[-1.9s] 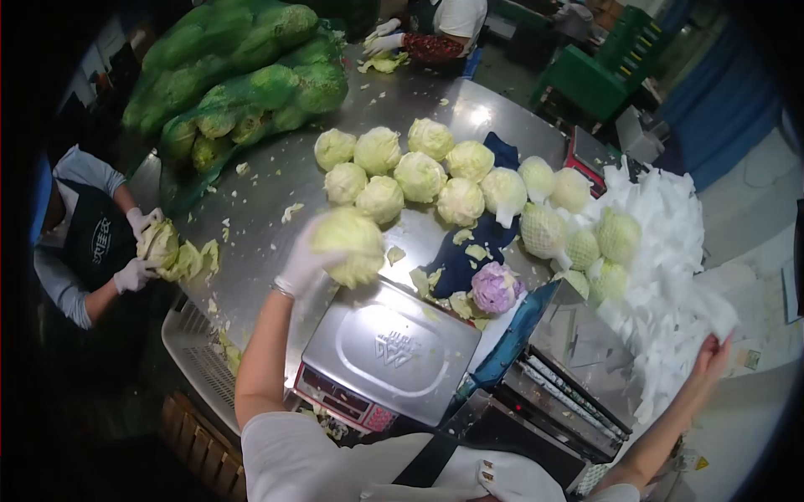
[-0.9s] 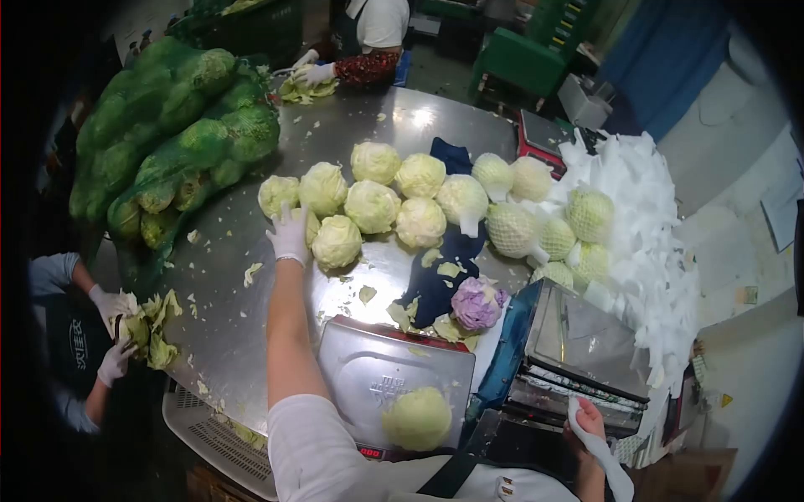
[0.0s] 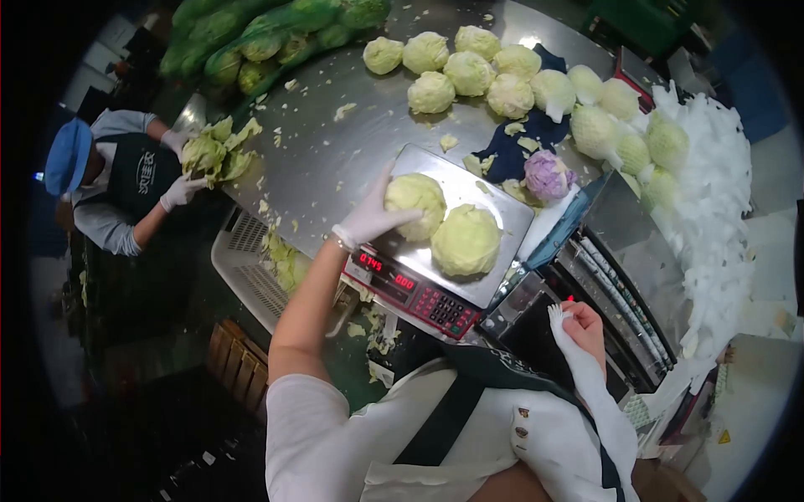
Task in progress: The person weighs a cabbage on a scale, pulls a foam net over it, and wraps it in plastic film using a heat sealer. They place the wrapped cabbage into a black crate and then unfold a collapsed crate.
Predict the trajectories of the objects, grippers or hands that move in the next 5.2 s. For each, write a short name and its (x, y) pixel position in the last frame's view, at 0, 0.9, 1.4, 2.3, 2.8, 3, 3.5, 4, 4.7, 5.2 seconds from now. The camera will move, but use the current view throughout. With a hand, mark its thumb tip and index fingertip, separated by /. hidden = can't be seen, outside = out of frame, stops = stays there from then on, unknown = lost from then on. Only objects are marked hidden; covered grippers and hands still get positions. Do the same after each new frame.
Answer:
pale green cabbage: (466, 241) (466, 241) (466, 241) (471, 326) (536, 378) (596, 356) (659, 286) (684, 296) (705, 299) (705, 299)
small pale cabbage: (415, 206) (406, 205) (406, 205) (406, 296) (492, 357) (557, 339) (684, 260) (697, 268) (681, 257) (665, 241)
white foam net: (595, 395) (522, 324) (450, 304) (441, 312) (512, 364) (576, 351) (672, 275) (684, 281) (671, 273) (664, 263)
left hand: (419, 215)/(395, 163) (450, 289)/(477, 286) (376, 281)/(402, 275) (388, 258)/(417, 262) (489, 327)/(509, 340) (549, 289)/(568, 306) (674, 289)/(677, 267) (670, 295)/(681, 269) (667, 227)/(663, 207) (647, 219)/(648, 215)
right hand: (565, 317)/(566, 316) (543, 324)/(511, 311) (529, 321)/(527, 310) (504, 283)/(485, 283) (576, 369)/(545, 372) (625, 358)/(609, 338) (687, 228)/(683, 226) (674, 322)/(687, 305) (701, 261)/(700, 253) (699, 288)/(701, 278)

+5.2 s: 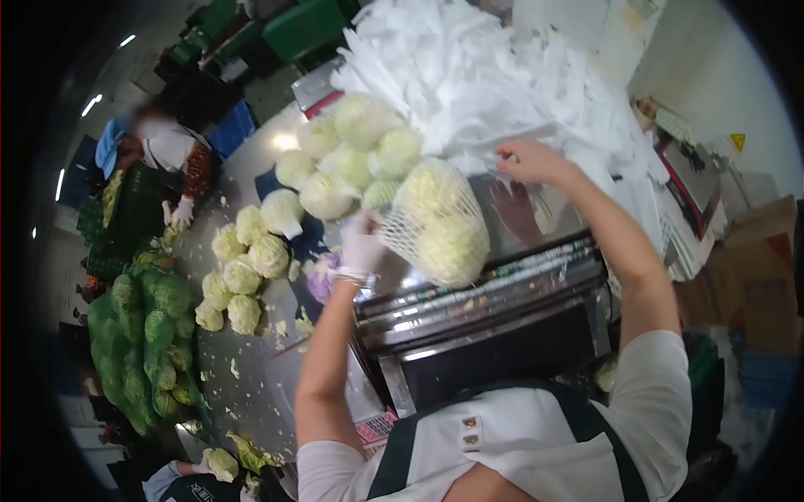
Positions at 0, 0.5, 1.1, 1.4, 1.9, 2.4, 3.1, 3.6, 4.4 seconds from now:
pale green cabbage: (452, 248) (452, 248) (452, 248) (432, 250) (469, 346) (479, 421) (462, 443) (451, 432) (457, 449)
small pale cabbage: (435, 195) (435, 195) (435, 195) (430, 192) (440, 294) (449, 391) (431, 407) (416, 383) (527, 434)
white foam net: (437, 223) (426, 227) (426, 227) (430, 221) (468, 352) (464, 410) (447, 429) (441, 413) (491, 443)
clear plastic film sheet: hidden (465, 289) (401, 196) (431, 224) (469, 345) (475, 394) (478, 413) (470, 402) (493, 444)
left hand: (381, 226)/(379, 220) (394, 324)/(414, 316) (327, 228)/(325, 180) (421, 253)/(396, 182) (438, 397)/(448, 332) (415, 415)/(457, 424) (424, 446)/(421, 444) (420, 382)/(446, 375) (488, 439)/(494, 425)
right hand: (507, 169)/(502, 154) (540, 275)/(524, 279) (493, 163)/(465, 136) (464, 230)/(452, 163) (508, 386)/(481, 330) (522, 394)/(502, 408) (561, 367)/(569, 384) (568, 381)/(572, 396) (472, 420)/(469, 423)

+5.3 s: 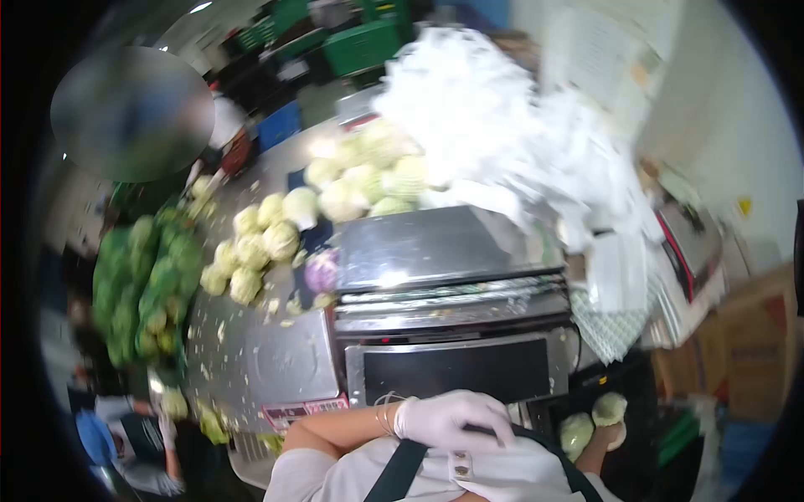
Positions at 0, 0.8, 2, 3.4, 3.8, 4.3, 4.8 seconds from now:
large pale green cabbage: (251, 250) (251, 250) (231, 279) (224, 383) (224, 383) (339, 315) (433, 245)
white foam net: hidden hidden (462, 260) (287, 350) (278, 421) (348, 308) (432, 248)
left hand: (494, 445)/(504, 443) (230, 398)/(236, 385) (228, 285)/(215, 266) (258, 379)/(262, 374) (245, 381)/(262, 363) (320, 309)/(344, 291) (370, 283)/(393, 289)
right hand: (622, 415)/(620, 413) (533, 164)/(539, 158) (521, 271)/(533, 250) (283, 328)/(284, 322) (264, 409)/(271, 414) (399, 323)/(389, 311) (505, 287)/(498, 273)

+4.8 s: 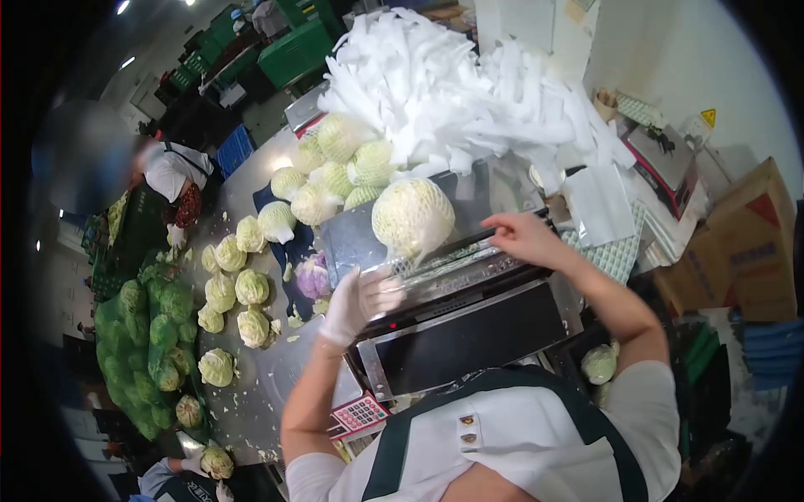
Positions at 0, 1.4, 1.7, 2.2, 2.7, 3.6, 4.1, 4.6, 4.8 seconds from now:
large pale green cabbage: (413, 217) (413, 253) (441, 359) (407, 397) (449, 380) (469, 391) (633, 390) hidden hidden
white foam net: (413, 221) (414, 253) (441, 359) (407, 397) (449, 380) (468, 391) (633, 390) hidden hidden
clear plastic film sheet: hidden (421, 253) (442, 351) (411, 392) (449, 378) (470, 389) (633, 390) hidden hidden
left hand: (363, 271)/(386, 271) (407, 302)/(373, 217) (400, 366)/(427, 365) (350, 405)/(361, 407) (442, 379)/(456, 372) (461, 359)/(468, 340) (485, 341)/(493, 334) (442, 355)/(445, 346) (383, 361)/(379, 349)
right hand: (494, 239)/(483, 228) (469, 279)/(438, 209) (487, 335)/(478, 353) (491, 347)/(491, 358) (492, 366)/(497, 374) (466, 371)/(463, 368) (626, 393)/(633, 389) (558, 205)/(561, 194) (455, 180)/(453, 154)

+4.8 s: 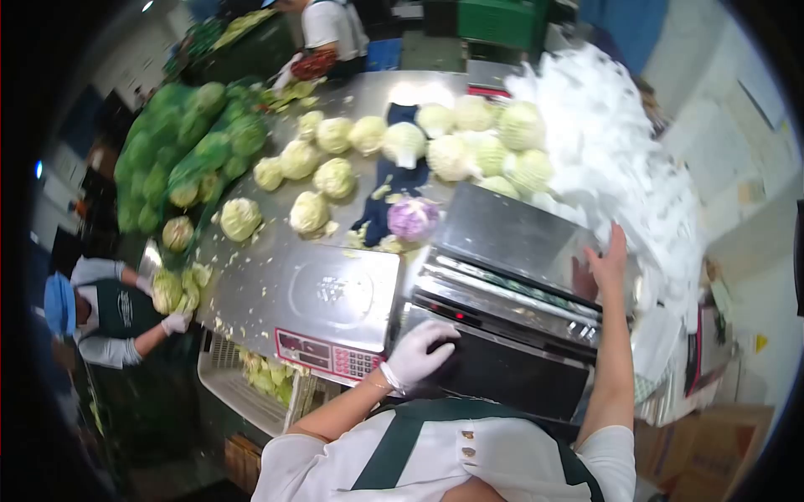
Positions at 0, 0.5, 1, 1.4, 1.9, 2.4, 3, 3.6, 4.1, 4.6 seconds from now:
light green cabbage: (334, 178) (336, 175) (342, 179) (328, 281) (302, 306) (321, 304) (377, 339) (550, 252) stops
white foam net: hidden (624, 225) (620, 277) (588, 368) (420, 363) (328, 290) (389, 326) (546, 256) stops
clear plastic film sheet: hidden hidden hidden hidden hidden hidden hidden hidden (532, 307) (549, 245)
left hand: (450, 348)/(456, 335) (347, 196)/(328, 157) (346, 186)/(341, 160) (338, 302)/(307, 267) (350, 359)/(357, 352) (287, 303)/(312, 303) (357, 300)/(384, 293) (524, 257)/(535, 285) (481, 291)/(475, 288) (503, 233)/(533, 213)
right hand: (596, 246)/(612, 227) (645, 249)/(638, 220) (659, 329)/(670, 311) (583, 284)/(572, 276) (394, 318)/(384, 319) (332, 272)/(342, 275) (443, 297)/(421, 294) (603, 307)/(599, 297) (576, 332)/(572, 328) (593, 260)/(582, 236)

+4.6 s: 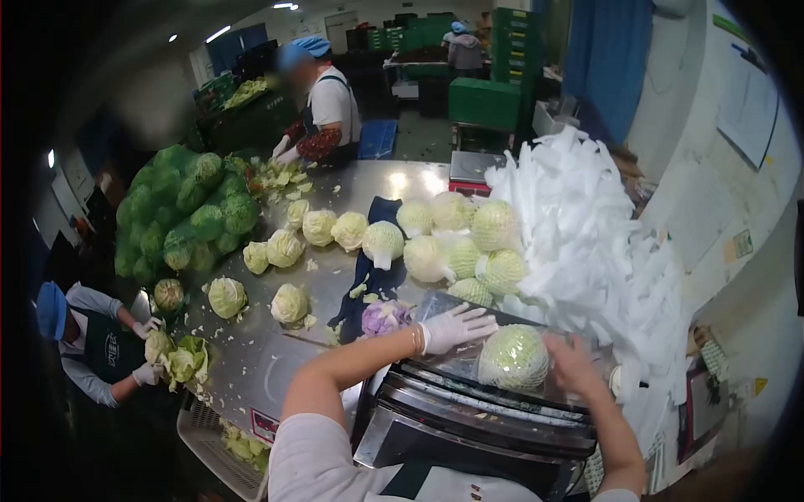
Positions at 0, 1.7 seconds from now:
light green cabbage: (515, 356) (406, 493)
white foam net: (513, 358) (406, 493)
clear plastic film sheet: (513, 351) (420, 494)
left hand: (467, 341)/(495, 323) (413, 487)/(423, 490)
right hand: (560, 361)/(548, 340) outside

